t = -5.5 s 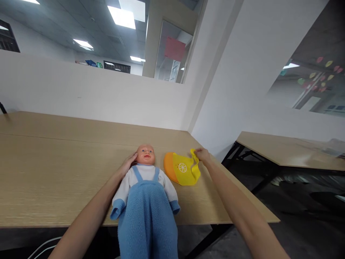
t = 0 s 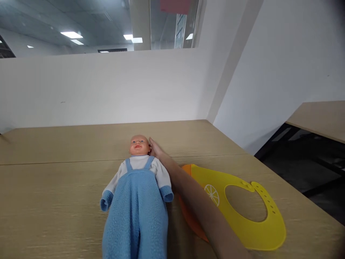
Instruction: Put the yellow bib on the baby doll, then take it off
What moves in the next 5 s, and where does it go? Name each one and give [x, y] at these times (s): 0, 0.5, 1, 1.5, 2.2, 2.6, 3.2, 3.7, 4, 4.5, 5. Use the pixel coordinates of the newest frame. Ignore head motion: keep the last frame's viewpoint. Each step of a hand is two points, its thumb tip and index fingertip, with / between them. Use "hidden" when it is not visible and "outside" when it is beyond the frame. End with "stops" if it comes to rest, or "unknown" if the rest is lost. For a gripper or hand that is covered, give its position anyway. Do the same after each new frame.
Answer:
baby doll in blue overalls: [137, 183] [139, 187] [135, 209] [128, 243] outside outside outside [126, 250] [126, 249] [124, 255] outside
right hand: [149, 138]/[143, 144] [147, 140]/[139, 145] [157, 156]/[157, 160] outside outside outside outside outside outside outside outside

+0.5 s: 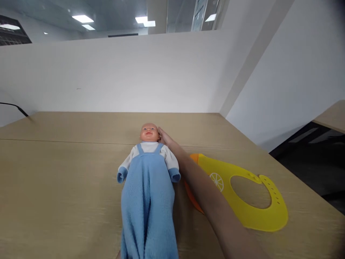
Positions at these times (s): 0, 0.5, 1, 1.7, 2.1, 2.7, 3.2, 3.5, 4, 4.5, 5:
baby doll in blue overalls: [148, 169] [147, 182] [143, 202] [139, 212] [139, 212] [140, 214] [142, 207] [142, 207] [141, 210] [140, 213] [140, 213]
right hand: [157, 128]/[150, 132] [168, 142]/[166, 146] outside outside outside outside outside outside outside outside outside

